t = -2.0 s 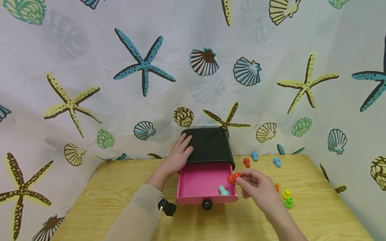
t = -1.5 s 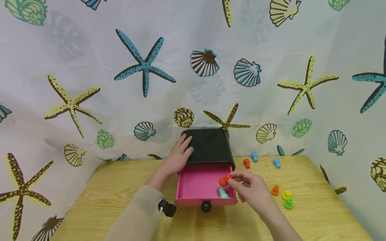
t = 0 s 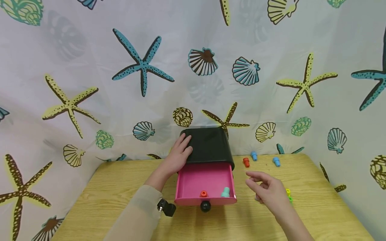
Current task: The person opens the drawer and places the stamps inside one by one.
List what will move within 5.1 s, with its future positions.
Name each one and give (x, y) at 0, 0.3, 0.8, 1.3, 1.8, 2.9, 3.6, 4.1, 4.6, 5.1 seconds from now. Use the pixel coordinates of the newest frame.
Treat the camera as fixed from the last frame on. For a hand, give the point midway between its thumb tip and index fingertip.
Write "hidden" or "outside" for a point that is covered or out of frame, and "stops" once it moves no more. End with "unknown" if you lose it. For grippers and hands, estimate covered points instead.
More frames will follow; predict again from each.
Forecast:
light blue stamp: hidden (260, 197) (260, 197) (260, 197) (260, 197) (260, 198) (261, 197) (258, 190) (250, 182) (241, 179)
right hand: (230, 170) (239, 170) (246, 174) (245, 179) (244, 184) (244, 190) (244, 189) (241, 183) (235, 176) (226, 172)

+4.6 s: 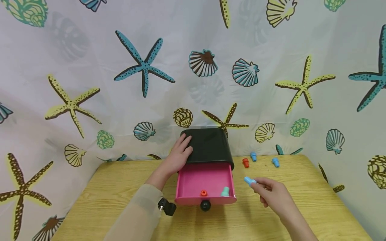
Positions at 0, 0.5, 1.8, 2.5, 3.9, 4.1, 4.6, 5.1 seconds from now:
light blue stamp: (250, 181) (240, 177) (217, 190) stops
right hand: (234, 176) (226, 172) (212, 173) (216, 173) (212, 195) (210, 198) (203, 204) (197, 206)

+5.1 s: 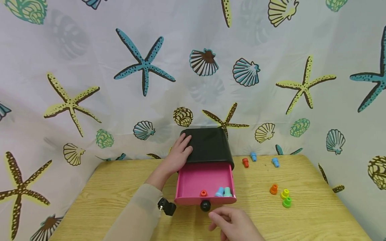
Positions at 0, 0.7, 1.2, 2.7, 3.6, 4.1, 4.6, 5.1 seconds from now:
pink drawer with black knob: (206, 185) (206, 185) (205, 185) (205, 180) (205, 174) (205, 170) stops
right hand: (197, 205) (193, 206) (192, 206) (192, 195) (192, 178) (191, 172) stops

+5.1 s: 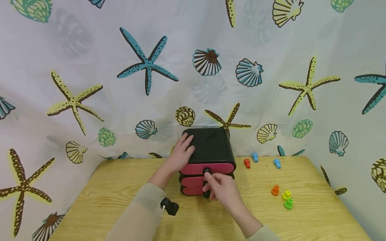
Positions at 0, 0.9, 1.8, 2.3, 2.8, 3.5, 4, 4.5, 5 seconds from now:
right hand: (193, 171) (194, 184) (194, 182) (193, 181) (193, 181) (193, 182) (193, 184) (194, 186) (194, 188)

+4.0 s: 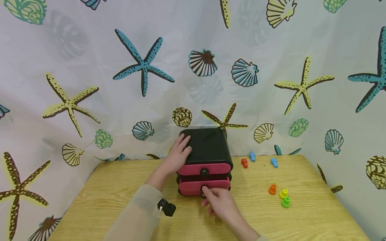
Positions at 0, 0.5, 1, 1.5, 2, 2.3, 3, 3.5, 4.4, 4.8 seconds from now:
pink drawer with black knob: (204, 185) (204, 186) (204, 187) (204, 188) (205, 190) (205, 192) (205, 196) (205, 199) stops
right hand: (191, 184) (191, 187) (191, 189) (192, 195) (193, 202) (193, 203) (192, 211) (194, 218) (195, 220) (203, 219)

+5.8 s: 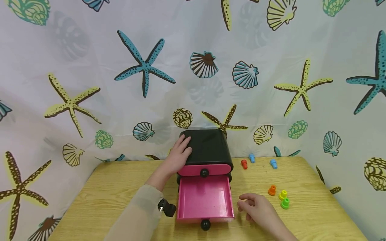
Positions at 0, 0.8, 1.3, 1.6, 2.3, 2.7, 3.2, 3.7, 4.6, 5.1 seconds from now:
right hand: (224, 192) (224, 166) (226, 161) (227, 160) (230, 160) (230, 162) (230, 163) (230, 164) (226, 165) (225, 166)

